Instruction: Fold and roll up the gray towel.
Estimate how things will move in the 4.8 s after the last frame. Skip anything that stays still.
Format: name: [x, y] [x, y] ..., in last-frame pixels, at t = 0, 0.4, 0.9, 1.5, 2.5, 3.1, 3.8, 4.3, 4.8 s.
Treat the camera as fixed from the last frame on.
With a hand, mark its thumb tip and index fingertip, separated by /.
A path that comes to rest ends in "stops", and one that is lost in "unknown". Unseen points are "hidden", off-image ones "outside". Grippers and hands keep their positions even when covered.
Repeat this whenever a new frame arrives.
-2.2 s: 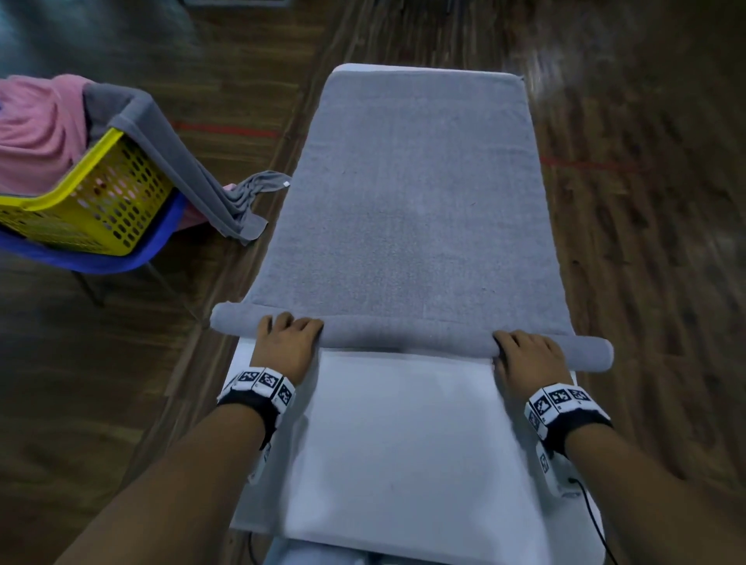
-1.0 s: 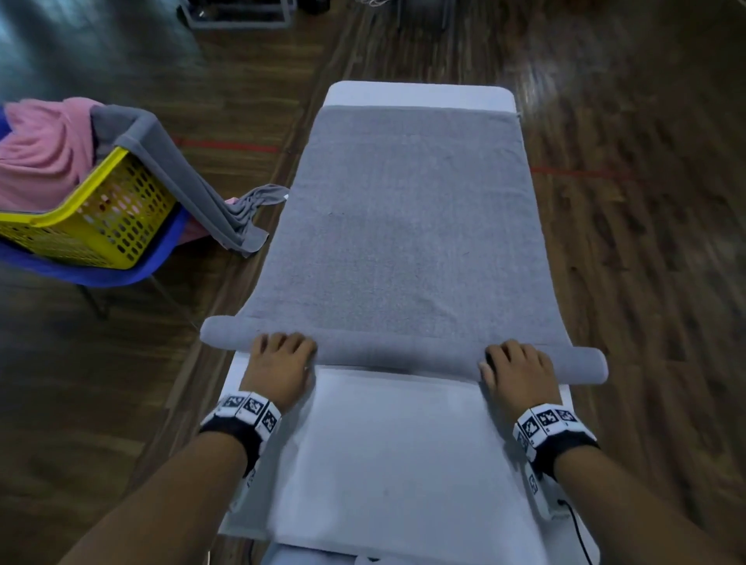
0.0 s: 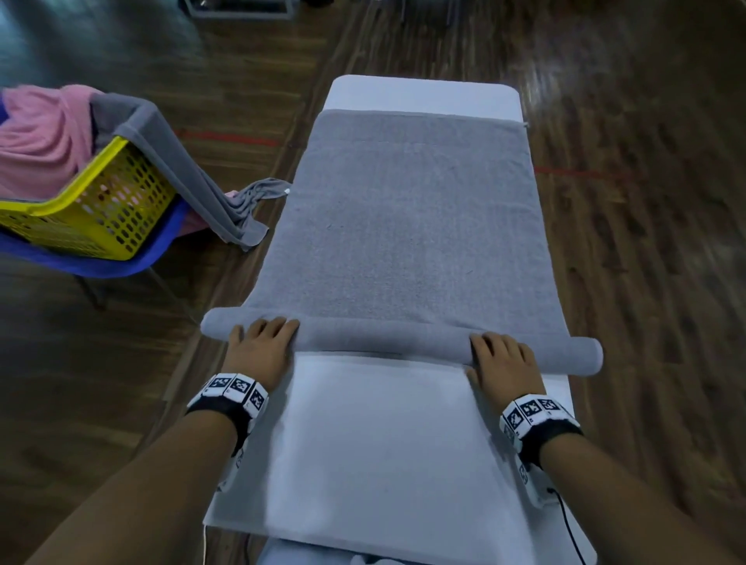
gray towel: [410, 250] [410, 252] [412, 247] [408, 260] [410, 262] [408, 266] [407, 276] stops
left hand: [288, 347]/[295, 318] [285, 325]/[284, 308] [283, 333]/[289, 306] [302, 332]/[290, 328] [304, 346]/[316, 322] [305, 351]/[313, 318] [299, 349]/[310, 321] [295, 332]/[300, 315] [308, 323]/[309, 301]
right hand: [470, 368]/[475, 343] [481, 333]/[479, 317] [472, 341]/[469, 320] [484, 354]/[485, 341] [474, 363]/[474, 340] [466, 364]/[477, 339] [484, 379]/[494, 350] [479, 332]/[484, 323] [485, 326]/[487, 316]

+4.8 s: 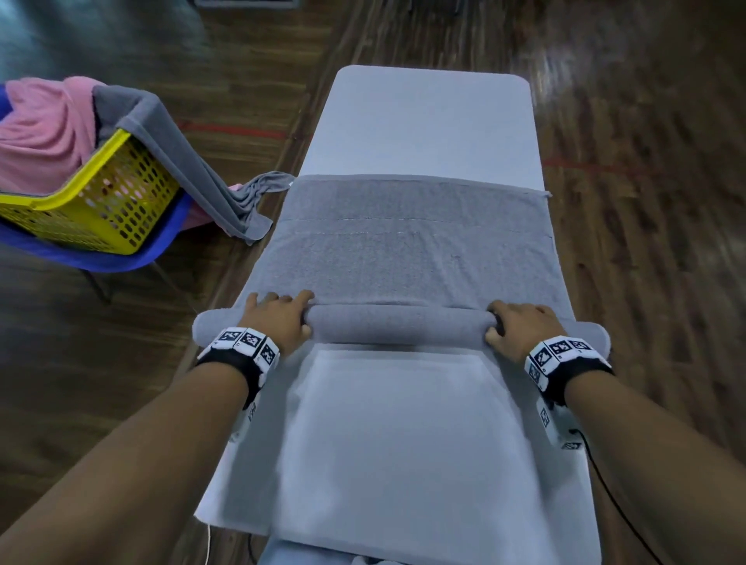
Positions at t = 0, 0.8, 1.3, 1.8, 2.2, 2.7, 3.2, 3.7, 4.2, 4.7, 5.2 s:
gray towel: [410, 274] [421, 289] [411, 320] [413, 317] [417, 320] [421, 315] [418, 322] [419, 329] [423, 335] [422, 329] [419, 323]
left hand: [308, 322]/[310, 300] [337, 338]/[352, 316] [315, 354]/[310, 351] [322, 363]/[326, 330] [323, 326]/[325, 311] [328, 343]/[324, 330] [318, 349]/[328, 321] [314, 360]/[323, 325] [320, 312]/[325, 301] [332, 335]/[328, 318] [324, 335]/[334, 301]
right hand: [490, 326]/[491, 316] [527, 368]/[531, 341] [513, 384]/[517, 380] [499, 391]/[512, 364] [521, 366]/[520, 344] [513, 363]/[512, 342] [504, 370]/[511, 339] [507, 361]/[512, 347] [514, 351]/[519, 342] [502, 363]/[506, 340] [508, 357]/[515, 322]

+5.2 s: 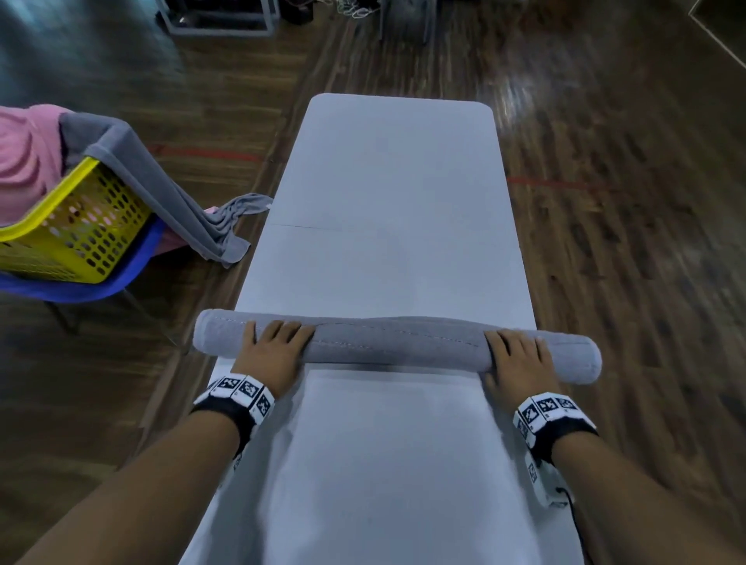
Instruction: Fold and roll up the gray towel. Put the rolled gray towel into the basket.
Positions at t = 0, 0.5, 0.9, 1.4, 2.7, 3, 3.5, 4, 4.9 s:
gray towel: [396, 344] [392, 320] [396, 325] [396, 333] outside outside outside outside outside
left hand: [301, 360]/[310, 326] [276, 318]/[265, 319] [261, 317]/[244, 352] [256, 309]/[260, 322] outside outside outside outside outside
right hand: [483, 373]/[489, 339] [529, 330]/[556, 339] [537, 308]/[525, 350] [523, 312]/[521, 332] outside/[14, 104] outside outside outside outside

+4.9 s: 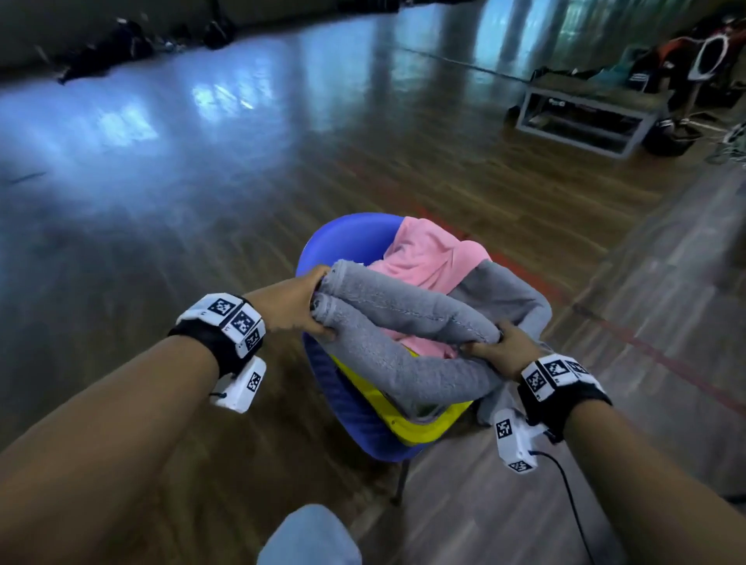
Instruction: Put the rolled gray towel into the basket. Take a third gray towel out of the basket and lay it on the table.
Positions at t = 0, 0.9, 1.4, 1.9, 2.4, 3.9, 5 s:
gray towel: [406, 335] [384, 320] [394, 336] [405, 324] [419, 317] stops
gray towel: [507, 301] [507, 301] [507, 301] [507, 301] [505, 313] [577, 270] [604, 247]
left hand: [335, 340]/[343, 282] [351, 327]/[364, 320] [384, 350]/[407, 332] [413, 335]/[416, 329] [448, 286]/[463, 271] [476, 232]/[483, 235] [617, 153]/[612, 154]
right hand: [461, 348]/[480, 335] [418, 371]/[435, 378] [419, 361]/[435, 362] [441, 341]/[449, 339] [496, 310]/[504, 310] [622, 191]/[620, 188] [742, 174]/[730, 167]

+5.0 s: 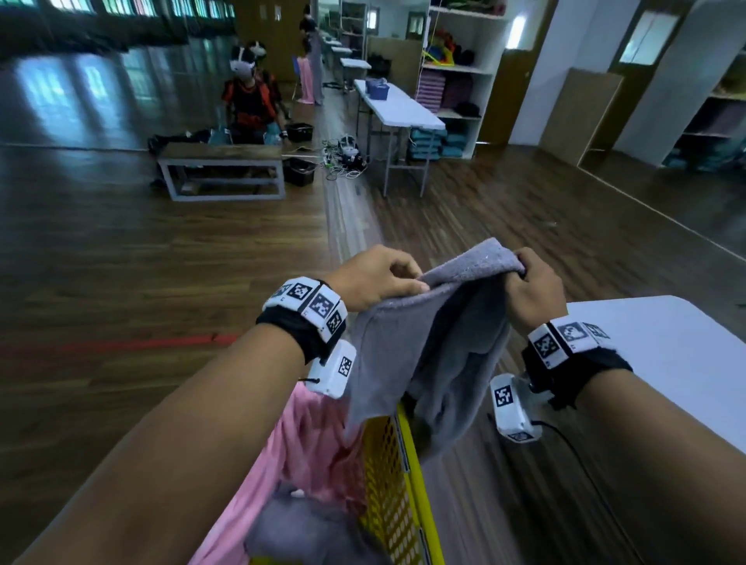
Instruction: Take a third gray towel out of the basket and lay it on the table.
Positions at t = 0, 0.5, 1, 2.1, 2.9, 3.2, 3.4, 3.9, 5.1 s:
gray towel: [431, 344] [548, 357] [673, 403] [581, 258] [589, 273] [600, 266] [602, 284] [595, 289] [490, 295]
left hand: [428, 290]/[420, 290] [493, 329]/[485, 343] outside [584, 57]/[561, 87] [693, 173]/[647, 175] [641, 126]/[627, 141] [626, 161]/[622, 161] [639, 197]/[613, 195] [447, 240]/[437, 244]
right hand: [511, 272]/[502, 270] [708, 247]/[691, 245] outside [687, 133]/[677, 154] [696, 116]/[684, 136] [678, 161]/[684, 178] [666, 179]/[678, 194] [641, 172]/[651, 187] [617, 215]/[614, 219]

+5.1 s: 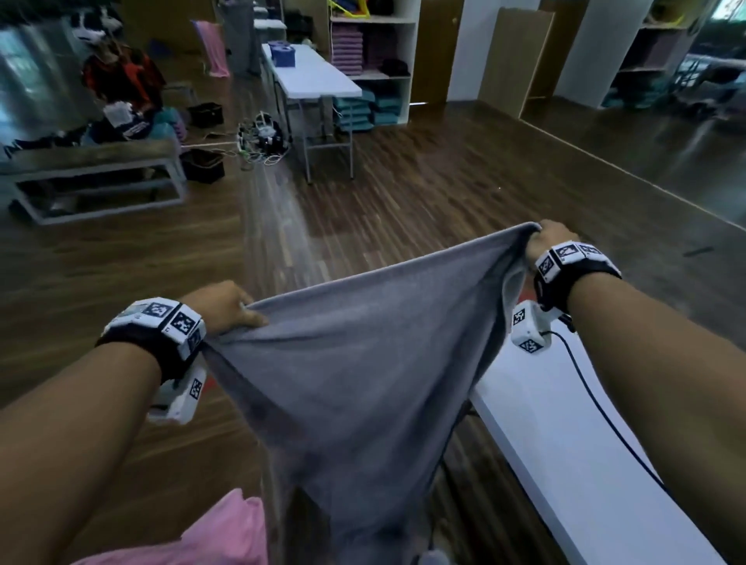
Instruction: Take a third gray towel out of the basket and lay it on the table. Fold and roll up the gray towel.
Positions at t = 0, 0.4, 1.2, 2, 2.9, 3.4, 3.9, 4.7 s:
gray towel: [367, 379] [412, 293] [602, 245] [727, 485] outside [711, 503] [679, 444] [713, 464]
left hand: [268, 322]/[250, 332] [370, 186]/[356, 201] [643, 209]/[633, 221] outside outside [680, 375]/[676, 371] [671, 337]/[684, 336] [682, 345]/[699, 338]
right hand: [536, 236]/[534, 238] [528, 159]/[522, 161] [745, 163]/[737, 162] outside outside outside outside outside

